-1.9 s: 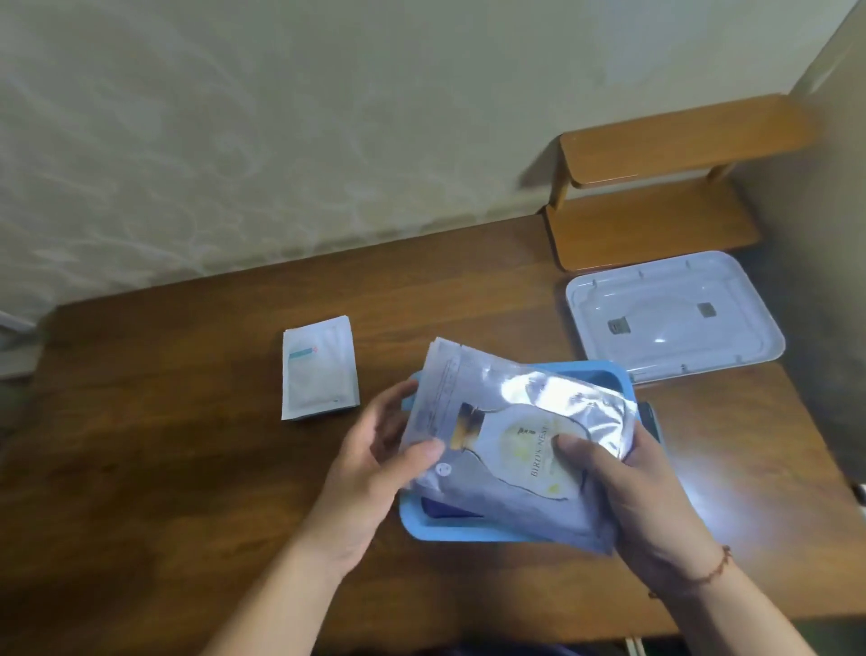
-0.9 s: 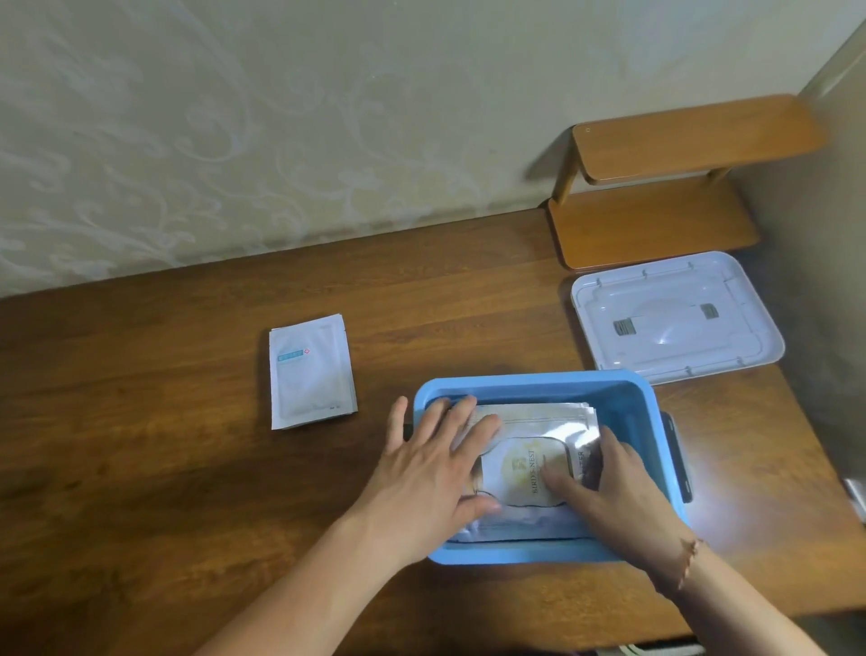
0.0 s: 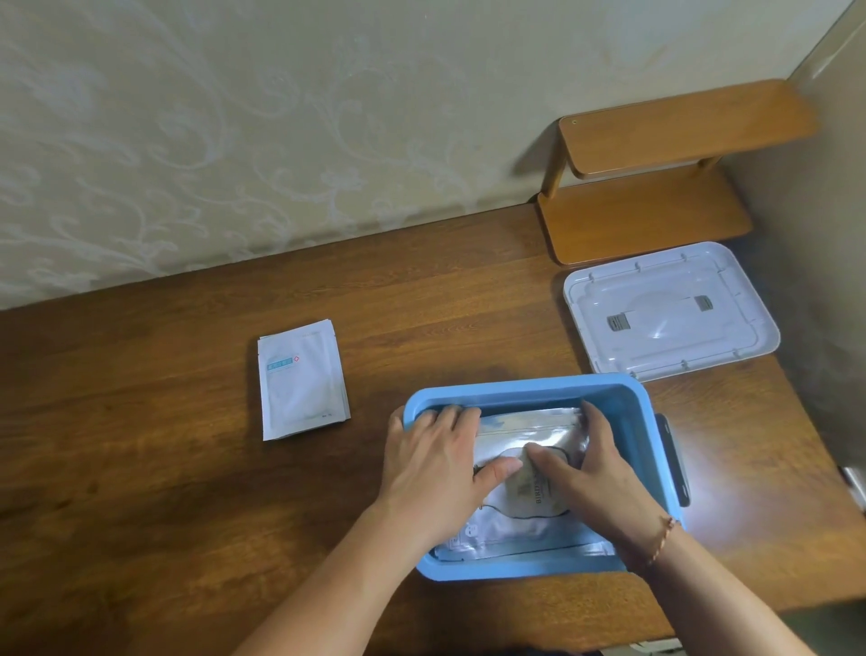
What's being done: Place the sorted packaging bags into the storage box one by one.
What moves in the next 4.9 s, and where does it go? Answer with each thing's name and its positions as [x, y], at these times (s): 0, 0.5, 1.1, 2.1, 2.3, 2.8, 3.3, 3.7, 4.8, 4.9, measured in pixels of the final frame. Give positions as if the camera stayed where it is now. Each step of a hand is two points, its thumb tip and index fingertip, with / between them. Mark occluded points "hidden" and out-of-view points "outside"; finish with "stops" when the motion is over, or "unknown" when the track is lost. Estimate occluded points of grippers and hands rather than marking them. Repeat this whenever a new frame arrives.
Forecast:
stack of white packets with teal label: [303, 380] [303, 380] [303, 380] [303, 380] [303, 380] [303, 380] [303, 380] [301, 381] [381, 396] [440, 399]
left hand: [517, 454]/[477, 411] [518, 457]/[478, 404] [490, 540]/[479, 438] [463, 521]/[481, 426] [474, 490]/[481, 420] [297, 406]/[266, 389] [229, 390]/[229, 390] [247, 381]/[259, 378] [311, 366]/[302, 353] [364, 372]/[347, 361]
right hand: [528, 446]/[574, 396] [532, 440]/[555, 448] [560, 568]/[543, 464] [547, 533]/[522, 445] [566, 500]/[555, 432] [642, 439]/[640, 408] [298, 336]/[322, 333] [301, 375]/[322, 372] [401, 399]/[415, 366] [445, 408]/[469, 370]

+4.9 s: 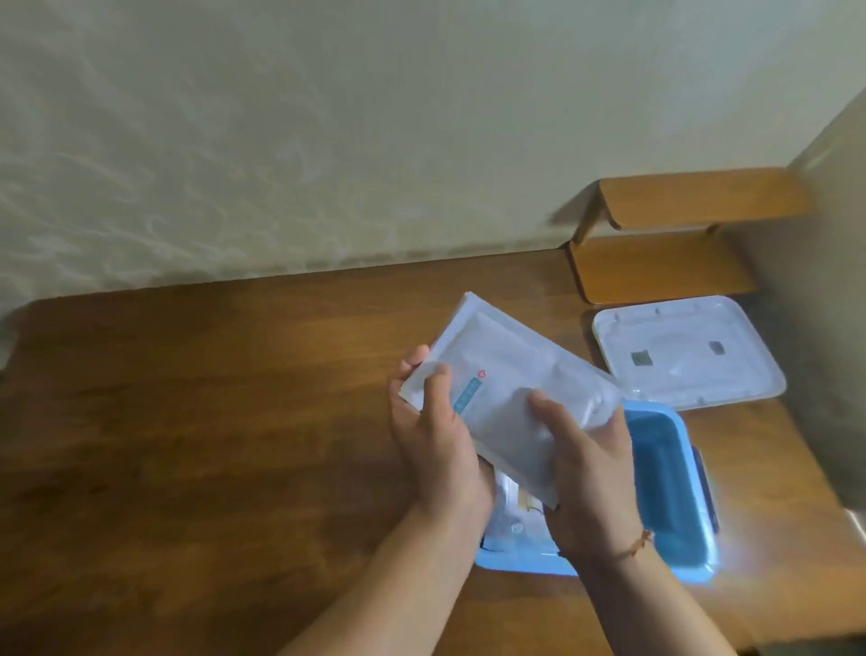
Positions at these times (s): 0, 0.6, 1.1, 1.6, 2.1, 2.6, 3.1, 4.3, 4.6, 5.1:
stack of white packets with teal label: [513, 395] [572, 499] [574, 497] [569, 498] [565, 504] [569, 508] [572, 512] [553, 506] stops
blue plastic storage box: [597, 490] [597, 490] [597, 490] [597, 490] [597, 490] [597, 490] [597, 490] [583, 497] stops
left hand: [451, 365]/[438, 353] [559, 473]/[552, 433] [553, 469]/[540, 435] [556, 474]/[534, 437] [558, 476]/[531, 436] [566, 479]/[538, 434] [570, 481]/[538, 434] [489, 487]/[466, 418] [474, 471]/[460, 427] [477, 475]/[464, 429]
right hand: [526, 398]/[538, 372] [571, 487]/[595, 443] [612, 491]/[634, 463] [589, 470]/[597, 466] [576, 470]/[587, 457] [576, 478]/[600, 433] [573, 471]/[590, 441] [563, 519]/[603, 440] [603, 477]/[611, 507] [577, 491]/[565, 472]

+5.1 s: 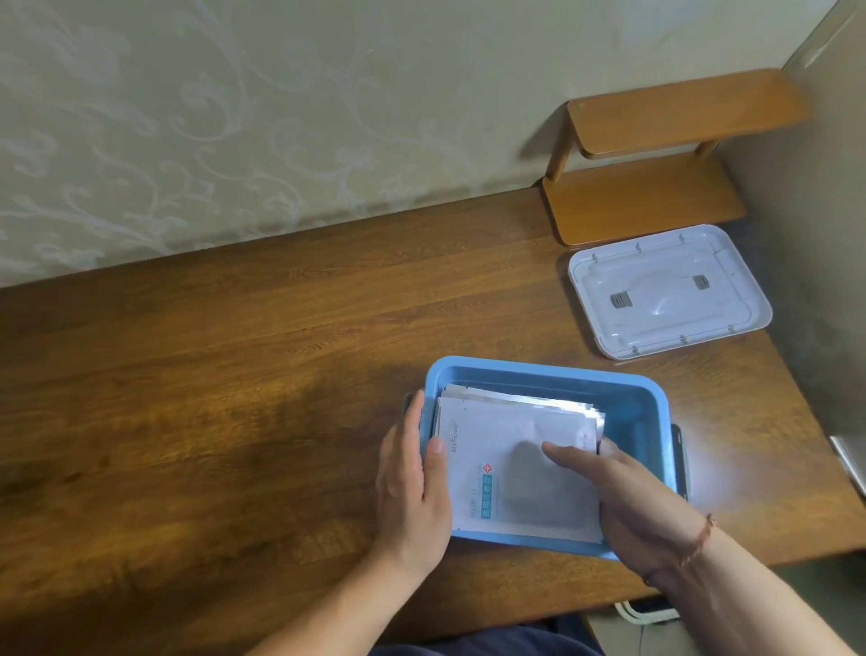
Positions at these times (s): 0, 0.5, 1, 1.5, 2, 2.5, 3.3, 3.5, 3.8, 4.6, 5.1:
blue plastic storage box: [548, 456] [546, 456] [546, 456] [546, 456] [543, 457] [540, 445] stops
left hand: [435, 441]/[423, 393] [442, 460]/[431, 421] [451, 462]/[425, 400] [494, 468]/[485, 404] [430, 437]/[410, 393] [430, 445]/[393, 400] [415, 443]/[406, 398] [416, 444]/[406, 400] [432, 468]/[412, 413] [423, 456]/[392, 403] [411, 421]/[390, 393]
right hand: [541, 447]/[533, 427] [568, 479]/[602, 416] [552, 492]/[614, 398] [508, 483]/[525, 406] [695, 467]/[695, 437] [706, 427]/[706, 388] [586, 371]/[541, 411] [592, 368]/[536, 421] [609, 453]/[599, 423] [591, 442]/[597, 416] [538, 433]/[562, 426]

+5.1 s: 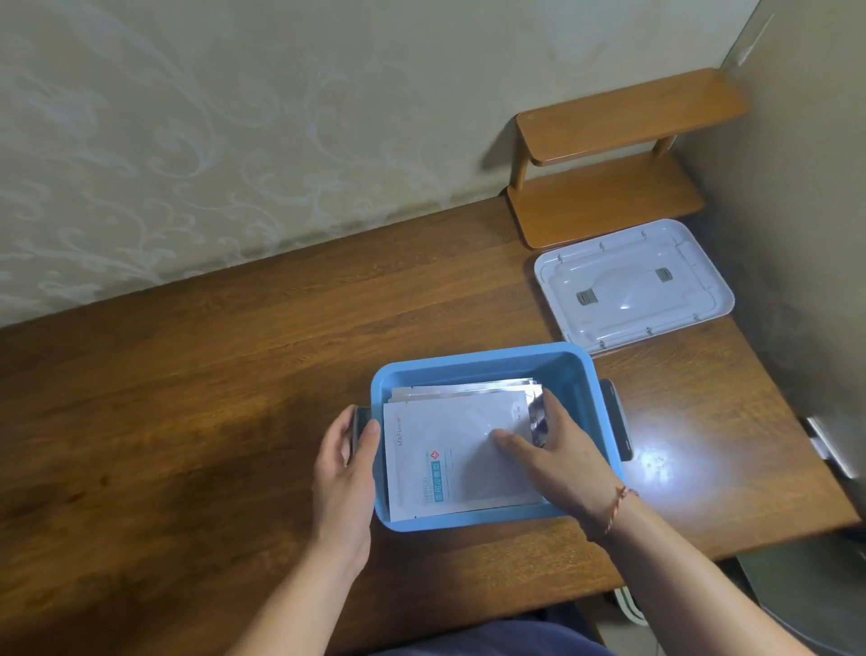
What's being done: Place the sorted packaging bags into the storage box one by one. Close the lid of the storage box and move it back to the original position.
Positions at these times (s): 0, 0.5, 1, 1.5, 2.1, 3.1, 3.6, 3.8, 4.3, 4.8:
blue plastic storage box: [494, 437] [489, 435] [491, 435] [491, 435] [491, 435] [491, 435] hidden hidden hidden [402, 379]
white box lid with gray handle: [632, 285] [632, 285] [632, 285] [632, 285] [628, 287] [496, 387] [487, 431] [485, 432] [487, 432] [404, 352]
left hand: [374, 422]/[356, 397] [377, 429]/[364, 390] [427, 435]/[425, 392] [428, 436]/[421, 390] [547, 236]/[526, 274] [378, 426]/[375, 406] [382, 459]/[353, 438] [389, 458]/[382, 441] [396, 453]/[372, 433] [306, 375]/[299, 367]
right hand: [494, 426]/[519, 419] [498, 387]/[522, 412] [458, 472]/[459, 403] [452, 469]/[459, 400] [694, 260]/[706, 258] [593, 407]/[608, 349] [580, 432]/[556, 409] [573, 417]/[566, 387] [574, 409]/[601, 382] [479, 326]/[489, 312]

